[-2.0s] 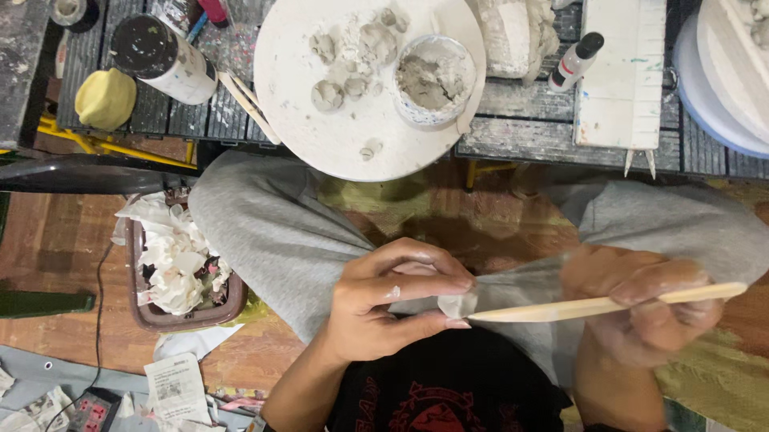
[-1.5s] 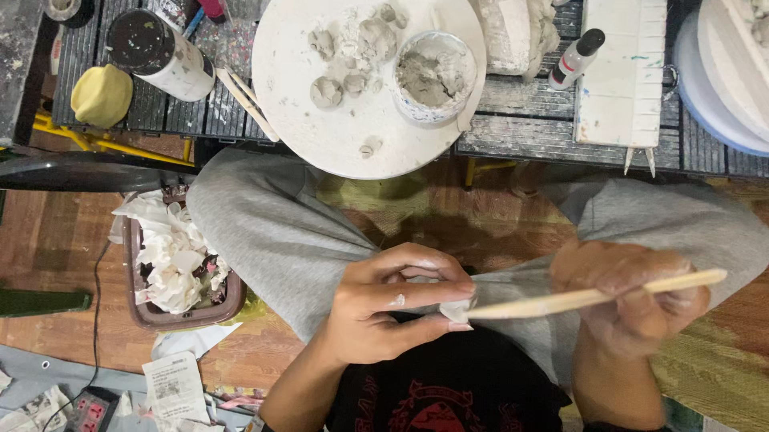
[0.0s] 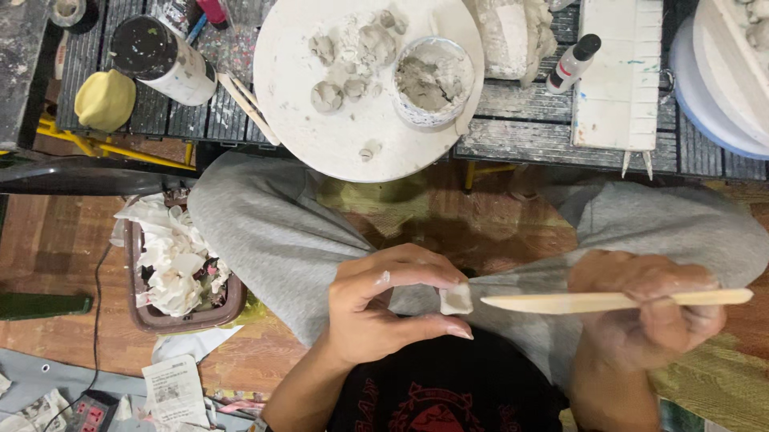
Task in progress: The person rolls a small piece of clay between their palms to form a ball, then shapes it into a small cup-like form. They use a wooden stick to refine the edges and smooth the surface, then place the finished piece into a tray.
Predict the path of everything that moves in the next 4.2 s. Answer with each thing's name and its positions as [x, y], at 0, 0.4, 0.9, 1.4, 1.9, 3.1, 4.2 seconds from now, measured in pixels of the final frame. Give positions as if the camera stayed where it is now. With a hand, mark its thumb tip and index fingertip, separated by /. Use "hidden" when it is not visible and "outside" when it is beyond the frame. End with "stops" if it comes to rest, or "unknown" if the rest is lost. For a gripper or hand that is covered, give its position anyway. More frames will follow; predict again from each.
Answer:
small gray clay cup piece: [455, 299] [449, 280] [449, 273] [453, 287] [454, 290] [455, 309] [454, 305]
wooden sculpting knife: [616, 301] [570, 297] [572, 283] [584, 291] [589, 275] [575, 282] [599, 299]
left hand: [464, 329]/[448, 275] [467, 313]/[433, 260] [464, 300]/[441, 259] [467, 316]/[456, 263] [463, 316]/[458, 270] [459, 333]/[451, 287] [456, 329]/[448, 288]
right hand: [650, 304]/[642, 295] [607, 296]/[599, 295] [609, 282]/[595, 277] [624, 286]/[603, 282] [629, 275]/[614, 269] [618, 272]/[601, 268] [630, 304]/[626, 301]

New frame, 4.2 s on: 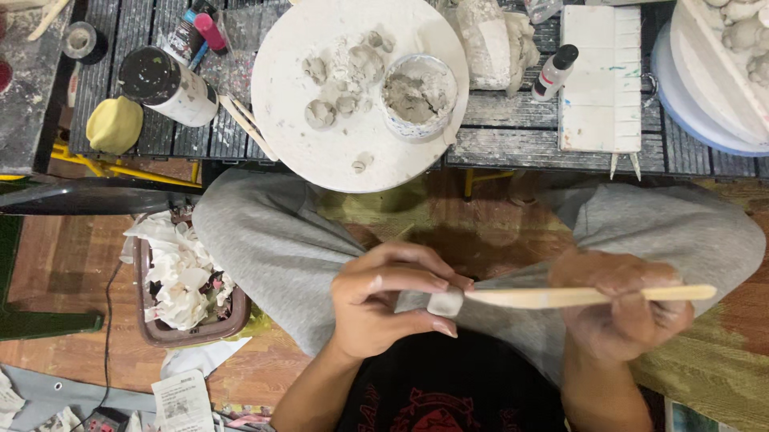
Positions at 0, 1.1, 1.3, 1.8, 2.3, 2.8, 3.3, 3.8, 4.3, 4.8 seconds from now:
small gray clay cup piece: [446, 302] [447, 307] [448, 303] [455, 288] [459, 288] [460, 294] [464, 300] [461, 291] [454, 295] [451, 306]
wooden sculpting knife: [589, 295] [573, 291] [555, 306] [579, 291] [584, 301] [576, 296] [577, 294] [583, 279] [561, 306] [549, 275]
left hand: [448, 326]/[439, 286] [451, 333]/[441, 289] [451, 335]/[441, 290] [458, 315]/[441, 275] [453, 316]/[452, 274] [464, 325]/[467, 279] [471, 320]/[472, 281] [466, 313]/[460, 261] [447, 320]/[454, 277] [446, 328]/[450, 285]
right hand: [619, 299]/[615, 296] [607, 297]/[595, 295] [583, 311]/[597, 299] [615, 295]/[605, 289] [620, 299]/[629, 295] [608, 293]/[589, 282] [609, 288]/[602, 278] [613, 280]/[614, 267] [595, 304]/[589, 292] [590, 266]/[569, 261]

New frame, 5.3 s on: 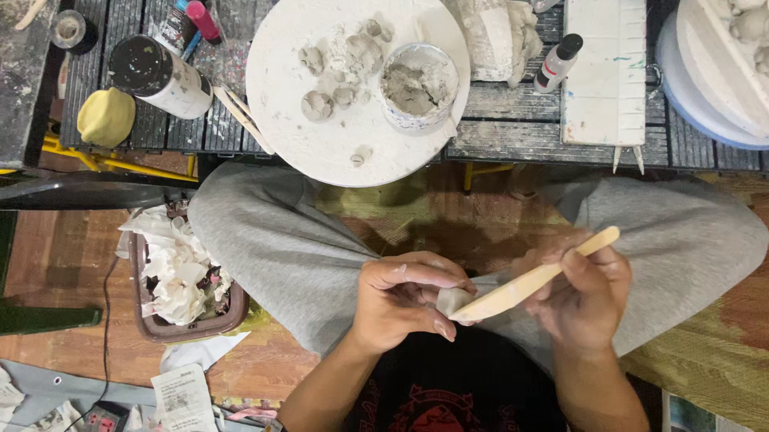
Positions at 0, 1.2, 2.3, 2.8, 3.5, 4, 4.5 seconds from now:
small gray clay cup piece: [454, 302] [443, 289] [443, 285] [443, 285] [448, 288] [445, 294] [447, 286]
wooden sculpting knife: [536, 276] [571, 270] [567, 296] [579, 311] [587, 305] [577, 313] [585, 320]
left hand: [450, 328]/[452, 282] [440, 317]/[438, 271] [451, 310]/[436, 268] [448, 311]/[421, 247] [453, 314]/[426, 252] [436, 311]/[436, 277] [430, 295]/[439, 268]
right hand: [576, 253]/[553, 260] [616, 264]/[589, 265] [598, 308]/[603, 297] [615, 313]/[600, 309] [617, 316]/[615, 306] [619, 317]/[607, 310] [620, 323]/[606, 313]

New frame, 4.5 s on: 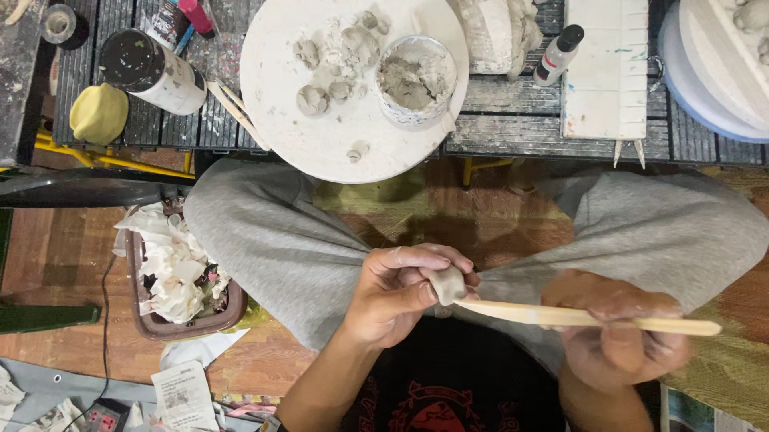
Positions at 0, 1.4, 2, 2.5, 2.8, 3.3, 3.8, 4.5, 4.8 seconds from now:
small gray clay cup piece: [447, 284] [451, 263] [448, 262] [437, 259] [439, 256] [443, 259] [449, 270] [453, 301] [457, 307]
wooden sculpting knife: [588, 318] [565, 294] [565, 303] [586, 337] [592, 338] [567, 337] [620, 359] [603, 323] [606, 312]
left hand: [429, 294]/[438, 266] [431, 268]/[446, 239] [429, 267]/[441, 240] [415, 263]/[431, 235] [417, 259]/[438, 233] [422, 263]/[438, 238] [428, 277]/[442, 249] [432, 301]/[455, 277] [434, 301]/[462, 283]
right hand: [623, 322]/[609, 311] [594, 301]/[587, 295] [597, 316]/[606, 306] [613, 356]/[594, 326] [574, 343]/[594, 324] [553, 338]/[563, 321] [645, 378]/[623, 336] [614, 317]/[599, 300] [607, 303]/[603, 295]

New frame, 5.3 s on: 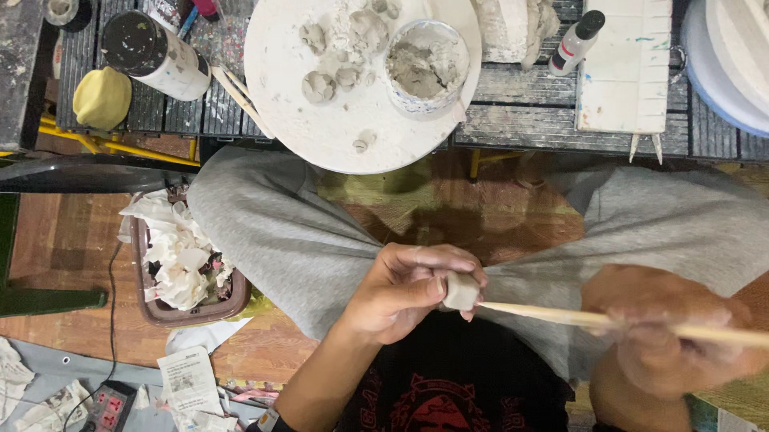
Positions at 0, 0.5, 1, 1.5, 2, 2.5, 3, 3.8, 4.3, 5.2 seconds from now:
small gray clay cup piece: [460, 290] [460, 286] [460, 286] [461, 284] [459, 283] [457, 280] [452, 277] [442, 293] [425, 251] [400, 222]
wooden sculpting knife: [628, 325] [623, 352] [621, 355] [620, 356] [613, 355] [590, 307] [574, 316] [554, 311] [506, 227] [461, 213]
left hand: [437, 289]/[463, 270] [440, 288]/[458, 260] [443, 289]/[459, 263] [446, 288]/[459, 260] [441, 286]/[455, 258] [442, 288]/[450, 258] [444, 291]/[444, 260] [443, 310]/[423, 277] [424, 267]/[417, 227] [381, 228]/[409, 153]
right hand: [639, 329]/[647, 303] [619, 351]/[597, 320] [587, 341]/[590, 321] [589, 332]/[601, 319] [583, 326]/[591, 315] [605, 295]/[589, 292] [590, 310]/[572, 308] [600, 312]/[564, 302] [499, 239]/[504, 222] [463, 224]/[458, 208]

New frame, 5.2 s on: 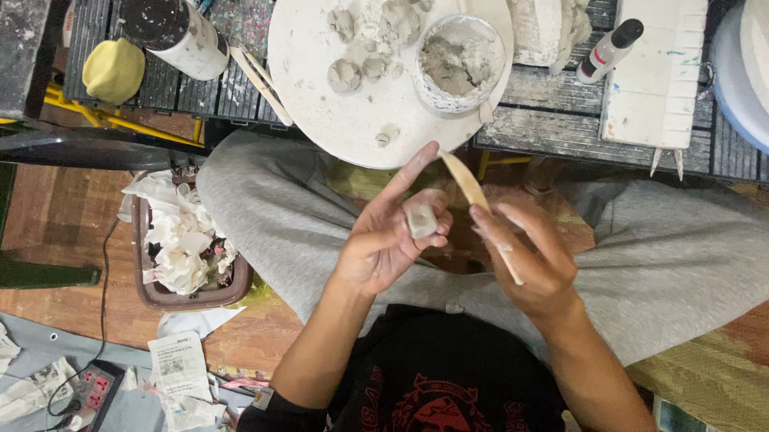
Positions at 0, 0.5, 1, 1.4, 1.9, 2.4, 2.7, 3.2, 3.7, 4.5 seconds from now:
small gray clay cup piece: [421, 220] [426, 238] [438, 253] [443, 252] [442, 250] [431, 242] [422, 227] [430, 236] [424, 230] [437, 247]
wooden sculpting knife: [483, 215] [562, 230] [581, 311] [578, 325] [570, 344] [562, 286] [545, 258] [544, 259] [537, 289] [567, 303]
left hand: [405, 225]/[433, 149] [413, 244]/[430, 158] [426, 259]/[438, 174] [432, 257]/[439, 178] [427, 250]/[440, 182] [418, 243]/[428, 178] [412, 233]/[420, 202] [423, 252]/[427, 220] [414, 236]/[420, 210] [430, 270]/[427, 230]
right hand: [483, 226]/[482, 209] [568, 227]/[558, 218] [576, 311]/[582, 290] [550, 324]/[560, 292] [561, 371]/[537, 329] [563, 333]/[568, 284] [564, 286]/[539, 252] [548, 271]/[545, 258] [545, 309]/[512, 285] [553, 296]/[571, 276]

